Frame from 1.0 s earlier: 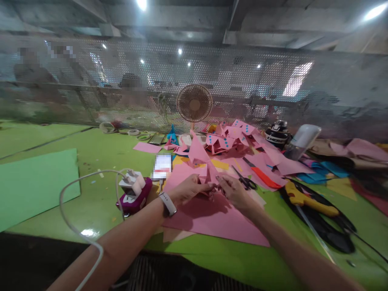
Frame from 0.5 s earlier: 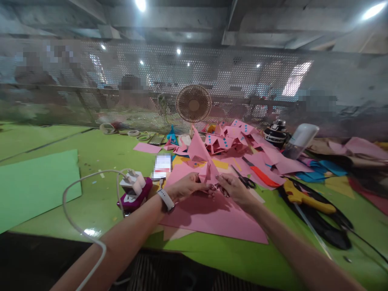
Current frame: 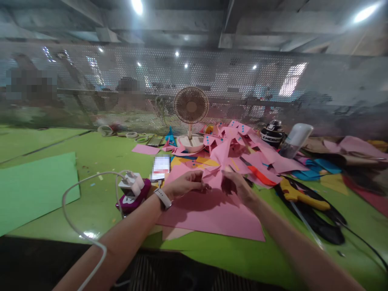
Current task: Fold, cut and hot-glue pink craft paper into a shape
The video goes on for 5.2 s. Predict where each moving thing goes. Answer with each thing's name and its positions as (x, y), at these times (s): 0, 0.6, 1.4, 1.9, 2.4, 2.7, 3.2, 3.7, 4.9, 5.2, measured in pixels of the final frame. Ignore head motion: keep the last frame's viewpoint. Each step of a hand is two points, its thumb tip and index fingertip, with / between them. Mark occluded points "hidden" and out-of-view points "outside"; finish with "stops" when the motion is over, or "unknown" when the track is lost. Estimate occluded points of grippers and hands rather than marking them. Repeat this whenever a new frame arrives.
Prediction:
folded pink paper piece: (217, 166) (215, 166) (205, 165) (200, 166) (204, 170) (203, 171) (204, 170) (205, 169) stops
left hand: (210, 188)/(201, 183) (201, 165)/(205, 171) (199, 162)/(200, 167) (200, 165)/(198, 170) (204, 169)/(203, 176) (204, 170)/(202, 177) (205, 169)/(203, 177) (206, 169)/(206, 175) (206, 169)/(210, 176) (212, 179)/(214, 177)
right hand: (222, 173)/(224, 189) (223, 167)/(221, 177) (220, 171)/(217, 179) (231, 175)/(222, 162) (215, 193)/(195, 191) (216, 193)/(198, 195) (210, 195)/(202, 195) (210, 186)/(209, 186) (213, 180)/(214, 181) (214, 180)/(215, 181)

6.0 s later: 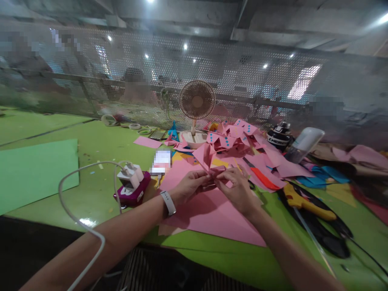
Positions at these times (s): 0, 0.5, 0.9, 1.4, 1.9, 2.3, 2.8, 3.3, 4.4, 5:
left hand: (213, 177)/(217, 174) (214, 176)/(216, 177) (214, 177)/(216, 177) (214, 177)/(216, 177) (211, 171)/(212, 173) (211, 169)/(213, 173) (211, 169)/(209, 171) (212, 168)/(209, 172) (213, 170)/(213, 176) (220, 180)/(218, 186)
right hand: (216, 179)/(215, 181) (216, 179)/(215, 182) (216, 180)/(215, 182) (216, 180)/(215, 181) (220, 174)/(225, 165) (213, 175)/(216, 174) (213, 173)/(214, 188) (217, 172)/(212, 188) (220, 172)/(223, 190) (222, 171)/(223, 191)

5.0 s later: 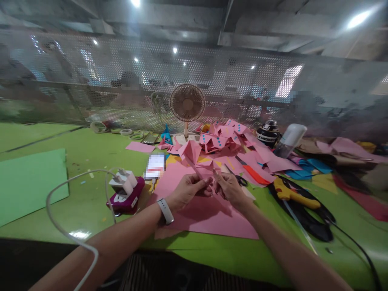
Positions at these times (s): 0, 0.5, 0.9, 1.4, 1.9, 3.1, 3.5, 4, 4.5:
folded pink paper piece: (198, 165) (199, 164) (199, 164) (198, 164) (196, 163) (209, 157) (209, 158) (205, 159) (210, 160)
left hand: (213, 180)/(211, 186) (213, 180)/(212, 183) (209, 175)/(207, 182) (205, 171)/(203, 178) (195, 163)/(194, 166) (201, 168)/(199, 167) (192, 158)/(200, 167) (202, 168)/(199, 173) (204, 172)/(200, 163)
right hand: (214, 171)/(217, 191) (215, 170)/(217, 187) (213, 171)/(217, 187) (206, 178)/(213, 190) (212, 173)/(215, 174) (230, 158)/(227, 164) (221, 172)/(214, 164) (218, 175)/(212, 170) (218, 165)/(218, 172)

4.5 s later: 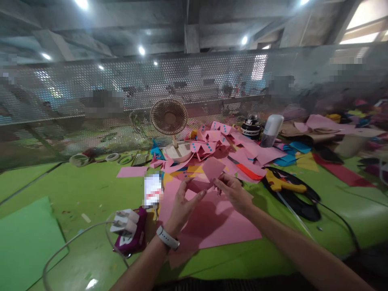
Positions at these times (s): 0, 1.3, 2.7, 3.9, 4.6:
folded pink paper piece: (207, 176) (203, 188) (207, 184) (209, 175) (206, 181)
left hand: (203, 191)/(198, 181) (199, 191)/(200, 193) (206, 191)/(206, 200) (205, 190)/(204, 187) (200, 187)/(198, 187)
right hand: (215, 180)/(216, 185) (208, 192)/(213, 196) (213, 181)/(213, 185) (216, 179)/(216, 174) (220, 171)/(222, 172)

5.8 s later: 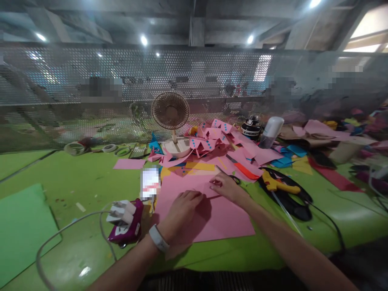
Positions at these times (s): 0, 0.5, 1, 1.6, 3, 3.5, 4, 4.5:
folded pink paper piece: (203, 190) (204, 192) (199, 189) (195, 190) (197, 189) (190, 190) (191, 194) (193, 197)
yellow hot glue gun: (277, 184) (277, 184) (277, 184) (272, 181) (228, 177) (207, 183) (198, 183) (206, 184)
left hand: (197, 205)/(206, 197) (199, 207)/(206, 203) (185, 192)/(184, 190) (191, 196)/(178, 208) (188, 200)/(179, 205) (192, 199)/(180, 207) (189, 204)/(184, 203) (190, 207)/(195, 208)
right hand: (211, 186)/(210, 184) (222, 167)/(220, 164) (273, 176)/(265, 170) (286, 187)/(273, 177) (227, 188)/(226, 184) (212, 187)/(213, 191) (203, 187)/(205, 194) (209, 189)/(210, 194)

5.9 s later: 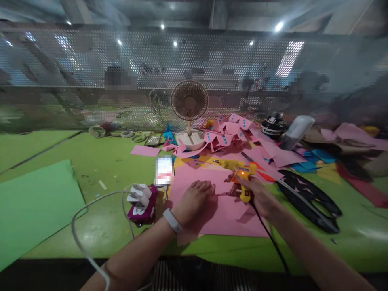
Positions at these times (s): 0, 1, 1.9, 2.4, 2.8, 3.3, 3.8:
folded pink paper piece: (212, 187) (206, 185) (207, 194) (210, 193) stops
yellow hot glue gun: (241, 171) (240, 175) (230, 174) (231, 175) (231, 178) (231, 180) (234, 179)
left hand: (209, 197)/(216, 189) (210, 201)/(210, 195) (205, 210)/(207, 202) (209, 214)/(211, 202) (210, 217)/(212, 203) (212, 216)/(214, 203) (213, 216)/(213, 204)
right hand: (235, 178)/(230, 179) (234, 181)/(231, 183) (226, 180)/(223, 185) (226, 180)/(224, 185) (226, 183)/(228, 190) (226, 190)/(224, 188) (230, 185)/(229, 192)

